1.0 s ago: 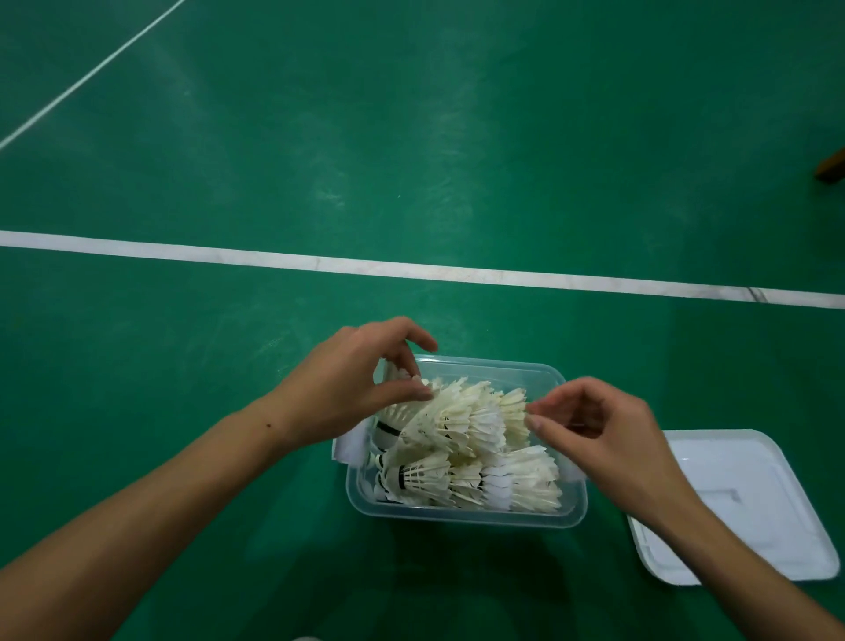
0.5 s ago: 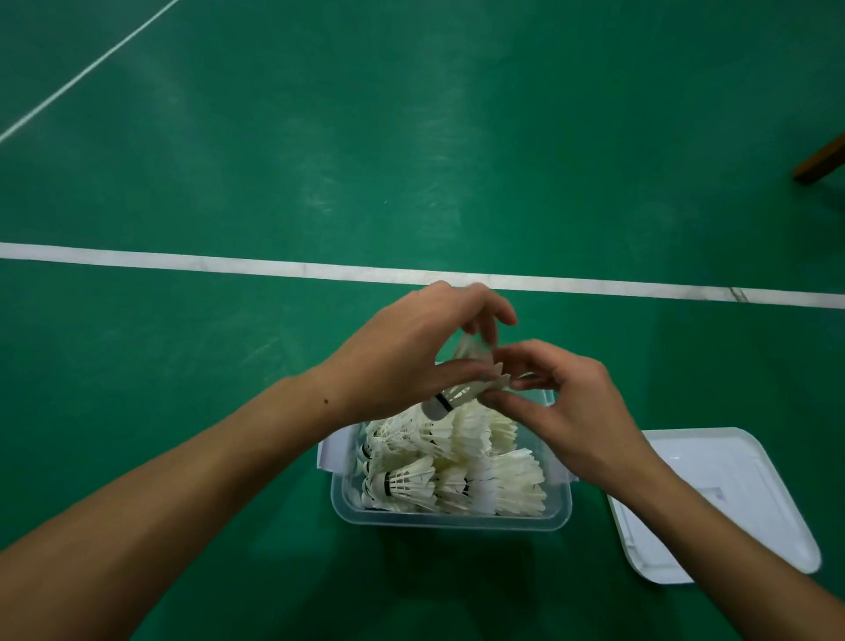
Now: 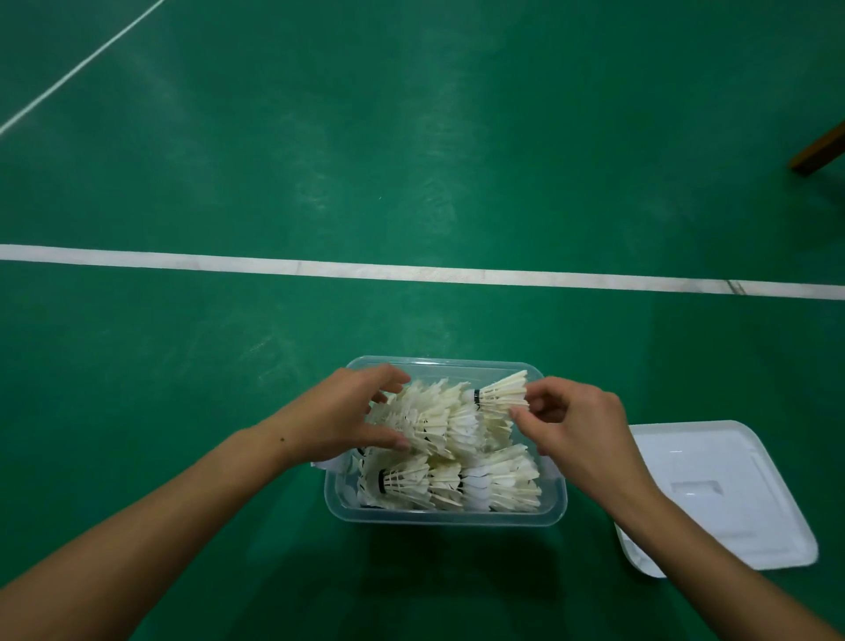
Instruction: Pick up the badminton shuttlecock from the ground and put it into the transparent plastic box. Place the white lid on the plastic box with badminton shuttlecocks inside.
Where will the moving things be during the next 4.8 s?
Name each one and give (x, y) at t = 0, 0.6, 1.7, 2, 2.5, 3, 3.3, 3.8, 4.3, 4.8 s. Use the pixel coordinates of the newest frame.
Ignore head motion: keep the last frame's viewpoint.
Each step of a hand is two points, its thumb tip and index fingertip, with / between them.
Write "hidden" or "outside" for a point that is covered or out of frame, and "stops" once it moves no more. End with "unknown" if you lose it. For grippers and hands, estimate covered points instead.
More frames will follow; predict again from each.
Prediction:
white feather shuttlecock: (502, 395) (480, 412) hidden hidden hidden hidden hidden hidden hidden hidden
white plastic lid with handle: (710, 494) (710, 494) (713, 502) (710, 503) (773, 320) (504, 329) (461, 404) (452, 446) stops
left hand: (411, 449)/(412, 379) (437, 444)/(423, 383) (668, 480)/(610, 446) (658, 488)/(614, 447) (708, 294)/(625, 252) (353, 308)/(343, 332) (350, 447)/(336, 410) (348, 436)/(338, 413) (347, 439)/(327, 408) (350, 438)/(335, 427)
right hand: (513, 412)/(521, 406) (492, 423)/(482, 411) (772, 491)/(777, 465) (764, 488)/(777, 462) outside (655, 323)/(605, 327) (561, 413)/(579, 386) (530, 454)/(552, 420) (538, 442)/(544, 410) (536, 442)/(543, 443)

